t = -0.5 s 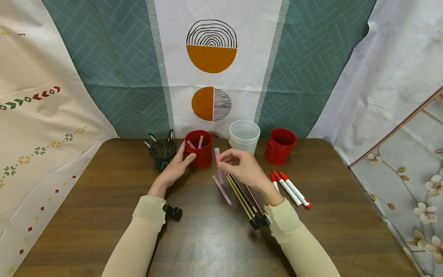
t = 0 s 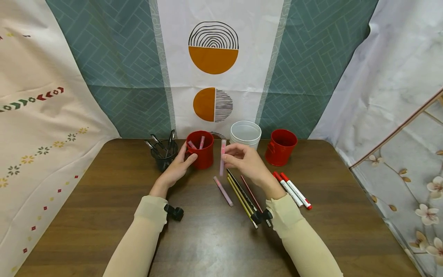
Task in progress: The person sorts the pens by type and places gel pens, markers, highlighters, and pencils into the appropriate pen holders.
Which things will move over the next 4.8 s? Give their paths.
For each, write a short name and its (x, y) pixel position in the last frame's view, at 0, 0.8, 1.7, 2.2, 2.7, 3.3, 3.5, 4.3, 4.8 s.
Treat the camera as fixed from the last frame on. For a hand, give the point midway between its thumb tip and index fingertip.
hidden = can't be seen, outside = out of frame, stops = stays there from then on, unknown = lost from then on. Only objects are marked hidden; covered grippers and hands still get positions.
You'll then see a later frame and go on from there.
pink highlighter pen: (222, 158) (211, 131) (202, 132) (202, 134) (197, 145) hidden hidden hidden hidden
right hand: (220, 155) (209, 128) (199, 127) (199, 129) (199, 131) (206, 140) (210, 145) (219, 164) (218, 168)

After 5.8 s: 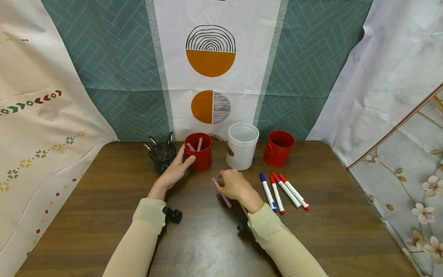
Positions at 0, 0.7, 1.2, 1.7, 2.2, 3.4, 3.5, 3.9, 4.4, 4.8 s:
pink highlighter pen: (221, 192) (221, 192) (220, 193) (220, 192) (218, 187) (215, 170) (215, 168) (215, 164) (217, 155) (216, 142)
right hand: (215, 184) (218, 192) (218, 192) (216, 191) (215, 184) (212, 168) (212, 167) (212, 162) (214, 154) (214, 141)

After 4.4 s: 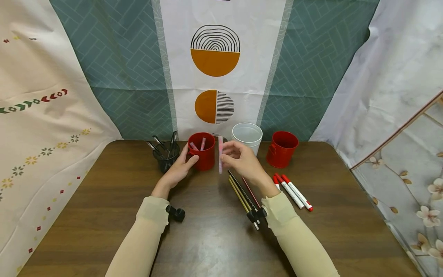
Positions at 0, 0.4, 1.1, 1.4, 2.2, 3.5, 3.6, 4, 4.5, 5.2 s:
pink highlighter pen: (221, 155) (220, 142) (213, 128) (210, 127) (204, 132) hidden hidden hidden hidden hidden
right hand: (218, 154) (217, 141) (210, 126) (208, 125) (202, 130) (203, 135) (204, 135) (217, 138) (244, 147) (254, 152)

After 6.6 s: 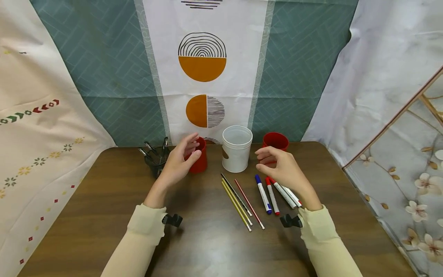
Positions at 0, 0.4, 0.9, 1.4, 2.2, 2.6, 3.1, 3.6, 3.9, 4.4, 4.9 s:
left hand: (198, 143) (214, 146) (221, 144) stops
right hand: (255, 162) (257, 164) (254, 167) (253, 168) (251, 170) (248, 173) (234, 189) (230, 201) stops

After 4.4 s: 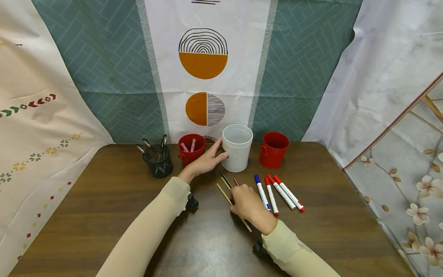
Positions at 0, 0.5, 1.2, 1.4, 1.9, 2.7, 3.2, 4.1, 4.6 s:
yellow pencil: (234, 207) (235, 205) (242, 186) (247, 174) (254, 145) (255, 112) (244, 114) (238, 124) (241, 141)
right hand: (230, 206) (231, 202) (241, 186) (245, 175) (253, 147) (253, 114) (243, 116) (237, 124) (245, 127)

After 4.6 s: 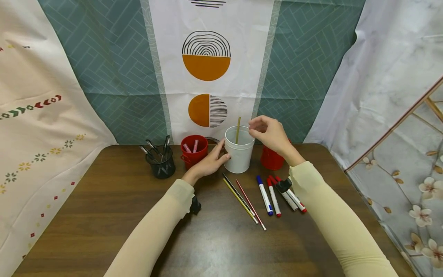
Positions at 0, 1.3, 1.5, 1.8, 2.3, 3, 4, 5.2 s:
yellow pencil: (240, 201) (240, 201) (240, 201) (240, 201) (239, 201) (238, 202) (244, 189) (271, 113)
right hand: (248, 129) (240, 198) (238, 200) (238, 200) (237, 199) (237, 200) (244, 190) (268, 116)

